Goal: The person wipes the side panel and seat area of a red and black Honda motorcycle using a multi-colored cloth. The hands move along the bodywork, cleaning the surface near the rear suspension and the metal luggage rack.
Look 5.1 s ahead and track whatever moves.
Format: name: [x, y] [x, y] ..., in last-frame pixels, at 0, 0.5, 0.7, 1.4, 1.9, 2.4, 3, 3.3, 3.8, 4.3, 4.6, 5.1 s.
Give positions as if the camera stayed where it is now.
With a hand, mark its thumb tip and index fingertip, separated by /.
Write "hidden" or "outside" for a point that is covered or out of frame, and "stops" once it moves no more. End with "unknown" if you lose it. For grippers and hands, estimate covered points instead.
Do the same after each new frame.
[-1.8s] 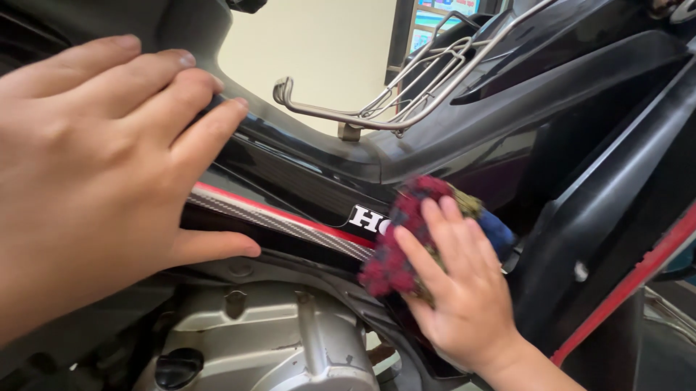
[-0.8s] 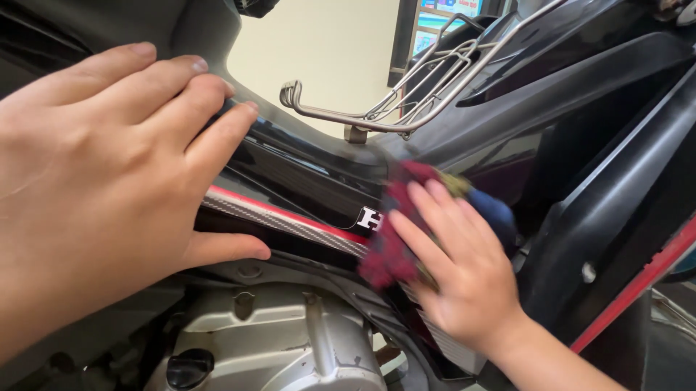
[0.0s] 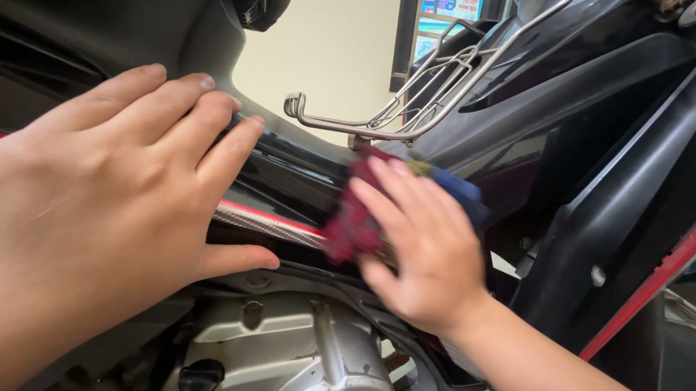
multi-colored cloth: [400, 209] [427, 236] [370, 218] [438, 255] [434, 238] [450, 236] [455, 263] [464, 188] [438, 202] [386, 207] [441, 244] [460, 249]
left hand: [276, 265]/[244, 123] [274, 266]/[243, 119] [273, 267]/[241, 120] [273, 268]/[235, 121] [270, 270]/[235, 127] [273, 268]/[236, 132] [272, 265]/[233, 131] [273, 267]/[230, 132] [273, 267]/[232, 132] stops
right hand: [364, 257]/[361, 188] [387, 280]/[384, 230] [347, 269]/[335, 213] [407, 292]/[393, 252] [399, 286]/[399, 227] [411, 280]/[425, 219] [425, 300]/[445, 242] [424, 224]/[437, 162] [400, 234]/[414, 174] [350, 235]/[365, 174] [391, 281]/[421, 220] [415, 288]/[444, 228]

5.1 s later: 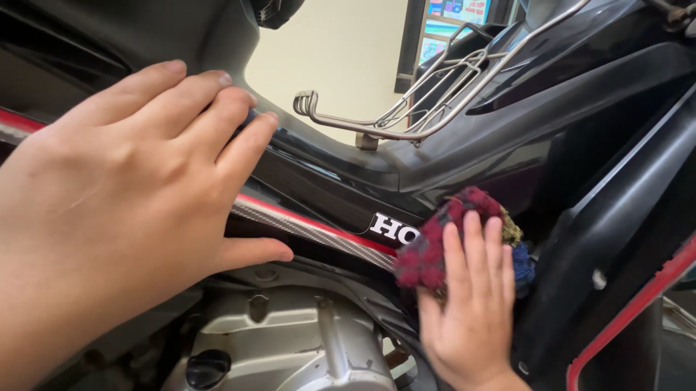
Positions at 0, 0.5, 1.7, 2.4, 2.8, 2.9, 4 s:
multi-colored cloth: [463, 245] [461, 256] [435, 234] [394, 201] [468, 193] [473, 186] [473, 177]
right hand: [417, 283]/[448, 225] [419, 294]/[442, 238] [393, 278]/[402, 224] [366, 247]/[363, 181] [435, 233]/[432, 176] [437, 225]/[439, 168] [429, 208]/[446, 150]

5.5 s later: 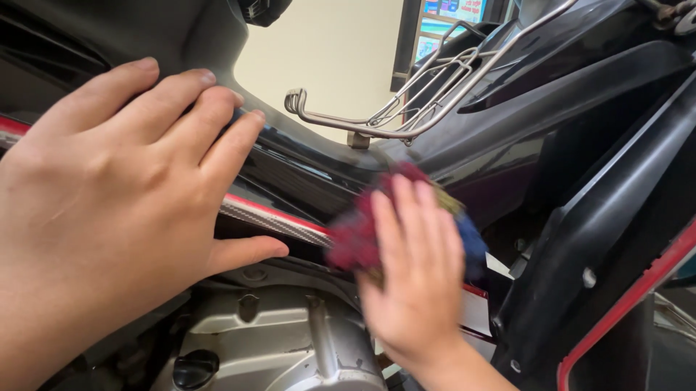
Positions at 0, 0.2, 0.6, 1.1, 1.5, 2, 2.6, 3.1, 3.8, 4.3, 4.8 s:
multi-colored cloth: [406, 224] [371, 215] [407, 214] [430, 225] [456, 252] [455, 253] [446, 238] [451, 256] [422, 214] [435, 224] [445, 249]
left hand: [286, 249]/[243, 117] [282, 255]/[245, 114] [267, 275]/[243, 121] [273, 276]/[244, 119] [273, 270]/[246, 117] [274, 268]/[244, 121] [270, 268]/[240, 120] stops
right hand: [359, 270]/[381, 205] [333, 262]/[345, 193] [363, 259]/[389, 190] [390, 272]/[398, 206] [426, 297]/[427, 240] [426, 297]/[423, 239] [409, 282]/[410, 222] [417, 300]/[419, 244] [382, 260]/[389, 190] [394, 272]/[398, 204] [412, 295]/[414, 234]

